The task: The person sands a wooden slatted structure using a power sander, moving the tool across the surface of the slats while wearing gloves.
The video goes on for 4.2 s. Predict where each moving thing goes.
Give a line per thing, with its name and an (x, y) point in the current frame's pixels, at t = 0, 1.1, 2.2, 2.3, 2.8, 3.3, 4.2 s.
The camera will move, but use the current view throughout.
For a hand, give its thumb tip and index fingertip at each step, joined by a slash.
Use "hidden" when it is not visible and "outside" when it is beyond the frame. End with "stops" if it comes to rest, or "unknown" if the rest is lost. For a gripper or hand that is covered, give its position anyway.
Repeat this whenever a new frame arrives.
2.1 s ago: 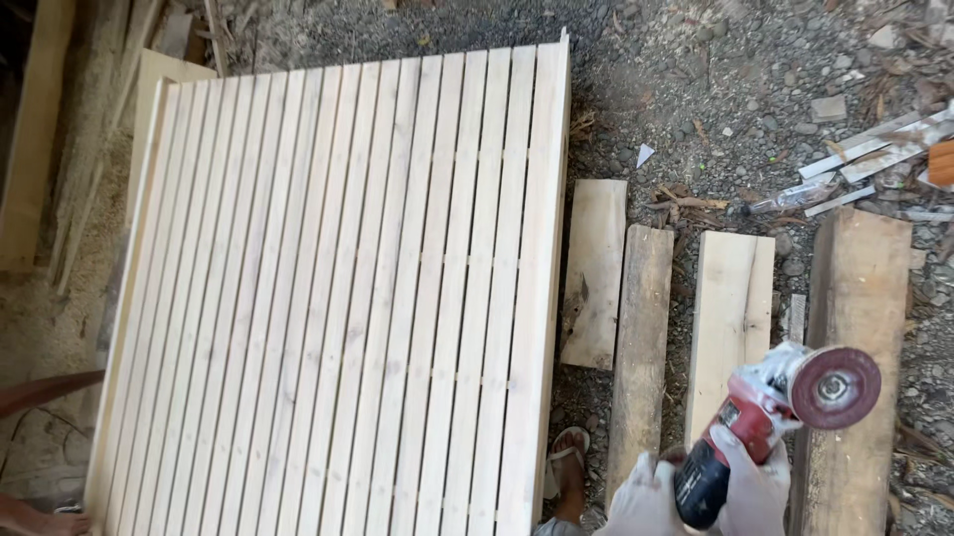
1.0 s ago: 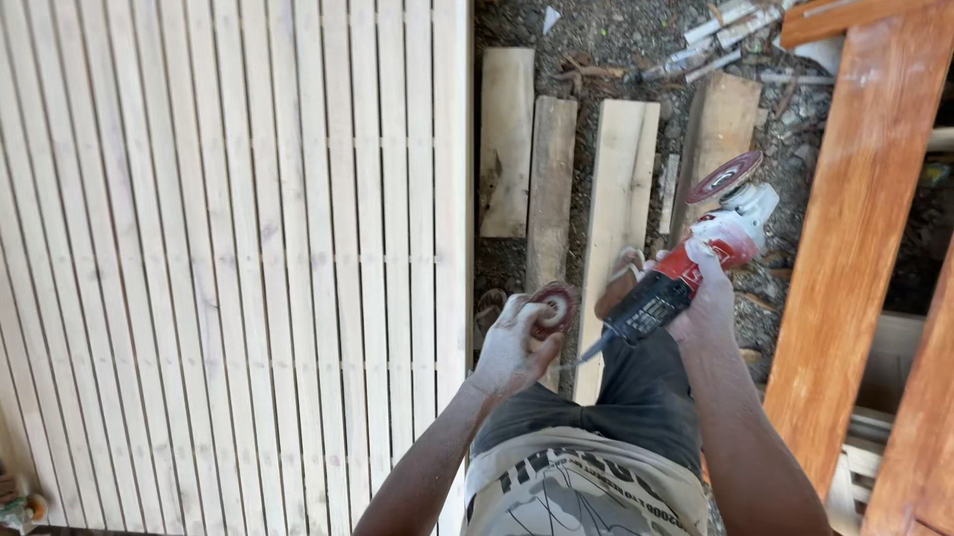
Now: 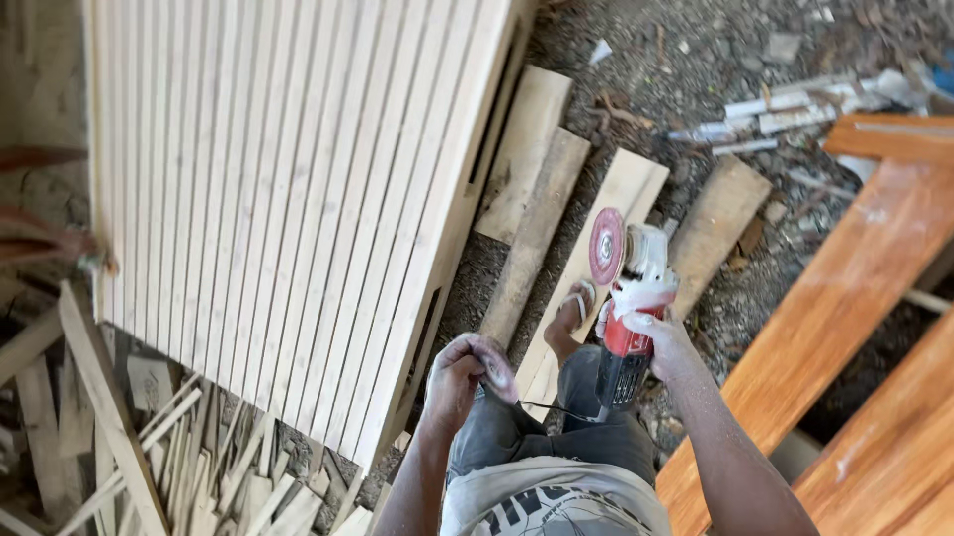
red and black angle grinder: (632, 325) (387, 483) outside outside (377, 503) (451, 410) (400, 471)
small maroon flap disc: (496, 374) outside hidden hidden outside (341, 365) (227, 407)
small metal lock nut: (604, 246) hidden hidden hidden (338, 474) (425, 371) hidden
left hand: (479, 364)/(486, 346) (319, 511)/(290, 452) outside outside (335, 520)/(371, 506) (343, 341)/(367, 345) (359, 433)/(373, 432)
right hand: (630, 321)/(616, 293) (388, 478)/(357, 397) outside outside (341, 503)/(361, 455) (425, 392)/(449, 387) (392, 477)/(394, 423)

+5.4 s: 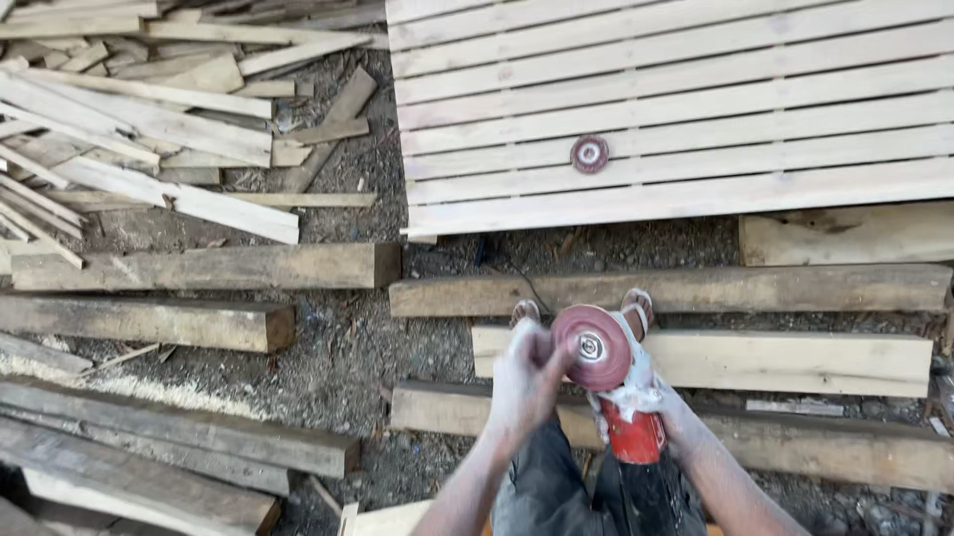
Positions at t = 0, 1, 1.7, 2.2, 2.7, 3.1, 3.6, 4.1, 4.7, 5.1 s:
red and black angle grinder: (632, 424) (632, 420) (626, 421) (619, 433) (615, 433) (610, 434) (609, 432) (600, 435) (596, 438) (592, 439)
left hand: (574, 349)/(553, 352) (584, 385)/(551, 342) (587, 360)/(584, 343) (593, 364)/(580, 341) (592, 369)/(581, 348) (581, 370)/(577, 349) (581, 371)/(580, 347) (571, 379)/(579, 355) (567, 381)/(581, 351) (575, 375)/(579, 347)
right hand: (627, 394)/(597, 374) (641, 392)/(595, 381) (639, 393)/(587, 382) (628, 397)/(579, 380) (624, 398)/(573, 384) (619, 400)/(569, 389) (613, 399)/(564, 380) (606, 401)/(559, 394) (604, 401)/(554, 399) (600, 399)/(551, 401)

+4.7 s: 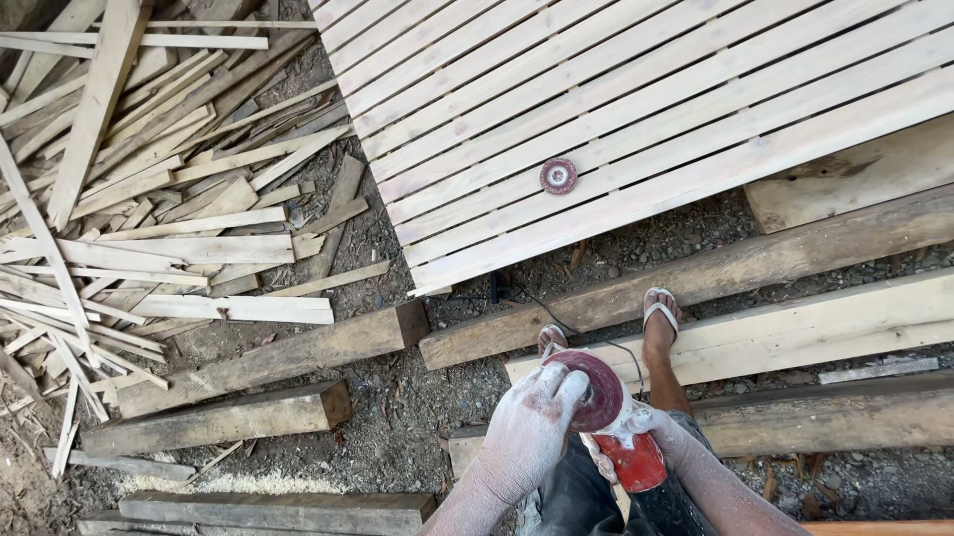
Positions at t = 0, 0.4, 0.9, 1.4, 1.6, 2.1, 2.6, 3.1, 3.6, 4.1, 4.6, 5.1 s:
red and black angle grinder: (634, 460) (631, 461) (630, 458) (623, 449) (621, 449) (620, 450) (616, 445) (643, 318) (654, 285) (643, 274) (638, 280) (613, 323)
small maroon flap disc: (558, 176) (558, 176) (558, 176) (558, 176) (558, 176) (558, 176) (558, 176) (558, 176) (558, 176) (592, 119) (606, 113) (649, 194)
small metal lock nut: hidden hidden hidden (574, 375) (573, 375) (566, 379) (529, 374) (497, 223) hidden hidden hidden (561, 161)
left hand: (573, 414)/(582, 382) (579, 408)/(577, 378) (575, 407)/(578, 373) (576, 393)/(566, 370) (571, 396)/(564, 365) (577, 396)/(554, 375) (531, 381)/(517, 365) (501, 221)/(491, 214) (522, 185)/(510, 157) (527, 185)/(521, 150) (540, 187)/(525, 147) (642, 257)/(635, 195)
right hand: (633, 420)/(586, 423) (631, 418)/(584, 425) (628, 418)/(583, 427) (627, 415)/(578, 421) (622, 408)/(573, 411) (618, 413)/(572, 402) (618, 409)/(570, 402) (656, 283)/(610, 284) (673, 265)/(627, 262) (659, 254)/(614, 253) (653, 262)/(608, 261) (634, 266)/(602, 265)

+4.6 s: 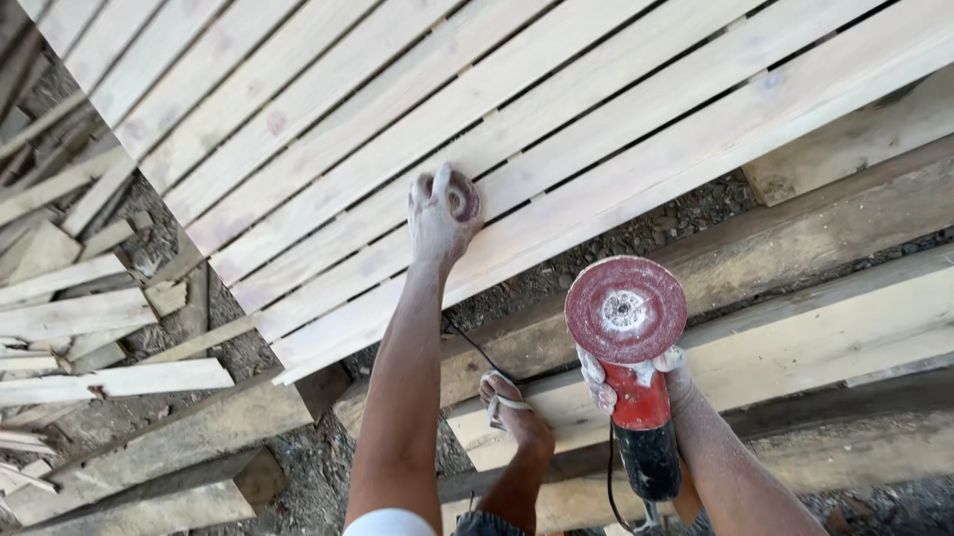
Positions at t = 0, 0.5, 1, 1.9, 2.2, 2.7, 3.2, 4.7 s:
red and black angle grinder: (638, 393) (622, 400) (606, 400) (594, 414) (589, 437) (568, 434) (567, 429) (617, 412)
small maroon flap disc: (456, 198) (603, 335) (588, 349) (532, 384) (517, 399) (513, 383) (517, 382) (586, 333)
left hand: (481, 218)/(444, 162) (626, 406)/(588, 309) (581, 365)/(575, 344) (518, 383)/(518, 369) (504, 378)/(501, 371) (492, 379)/(490, 368) (503, 378)/(497, 374) (431, 245)/(406, 237)
right hand: (660, 365)/(589, 349) (644, 314)/(600, 302) (591, 333)/(569, 319) (576, 395)/(556, 331) (574, 418)/(550, 327) (564, 420)/(528, 338) (564, 417)/(533, 337) (630, 387)/(574, 374)

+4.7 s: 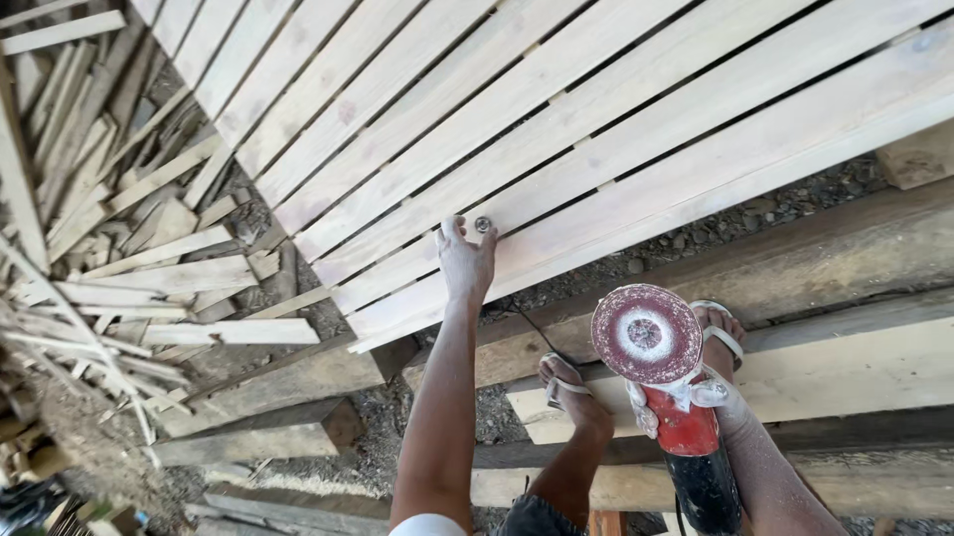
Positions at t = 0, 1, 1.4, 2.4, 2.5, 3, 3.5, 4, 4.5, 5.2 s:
red and black angle grinder: (683, 418) (663, 430) (658, 433) (644, 434) (643, 434) (647, 440) (628, 442) (627, 471) (617, 458) (618, 456)
small maroon flap disc: (645, 333) (601, 348) (596, 350) (579, 354) (579, 352) (570, 358) (575, 374) (540, 440) (542, 389) (532, 392)
small metal lock nut: (483, 225) (624, 380) (624, 380) (607, 370) (606, 367) (590, 377) (579, 382) (555, 384) (536, 386) (527, 392)
left hand: (489, 230)/(464, 223) (619, 387)/(606, 359) (618, 393)/(598, 360) (596, 377)/(587, 363) (593, 376)/(585, 364) (532, 407)/(576, 376) (563, 380)/(528, 322) (535, 420)/(593, 408) (518, 403)/(493, 320) (533, 392)/(531, 360)
right hand: (698, 393)/(635, 372) (676, 382)/(622, 350) (674, 390)/(617, 354) (656, 393)/(595, 352) (655, 397)/(592, 354) (650, 416)/(599, 330) (634, 413)/(583, 351) (606, 448)/(567, 358) (606, 423)/(567, 354) (600, 427)/(575, 348)

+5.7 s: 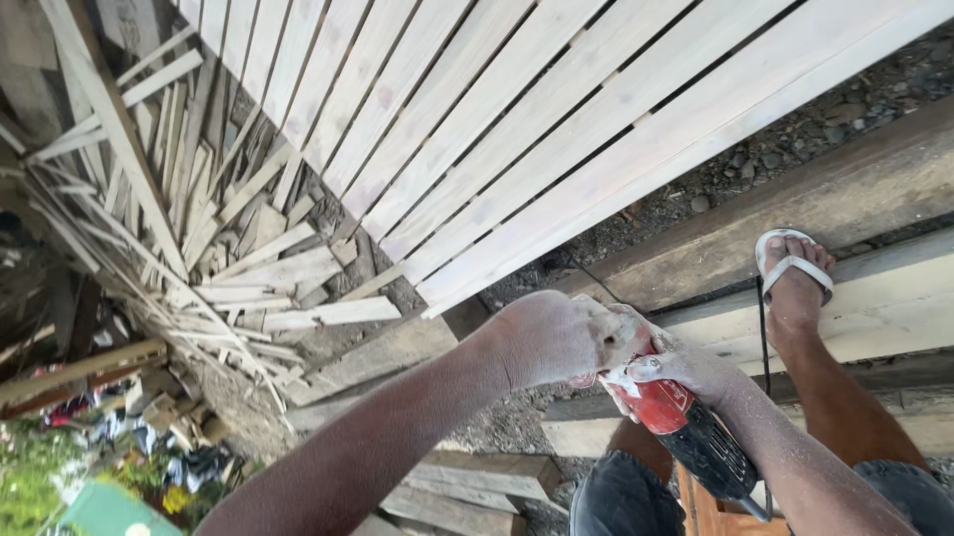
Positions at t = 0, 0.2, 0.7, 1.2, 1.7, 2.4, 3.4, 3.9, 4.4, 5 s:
red and black angle grinder: (659, 402) (659, 401) (654, 413) (662, 438) outside outside outside outside outside outside
small maroon flap disc: (572, 340) (577, 342) (574, 356) (581, 368) outside hidden (609, 497) outside hidden hidden
small metal lock nut: (568, 340) (572, 342) (572, 358) (583, 356) hidden hidden (602, 494) outside hidden hidden
left hand: (580, 340)/(607, 342) (569, 335)/(564, 279) (570, 353)/(578, 335) (547, 369)/(536, 335) (606, 508)/(642, 463) outside (527, 398)/(583, 434) outside outside outside
right hand: (634, 369)/(610, 313) (643, 369)/(607, 318) (639, 383)/(596, 333) (664, 409)/(615, 337) (694, 534)/(646, 442) outside/(638, 534) outside outside outside/(673, 519) outside

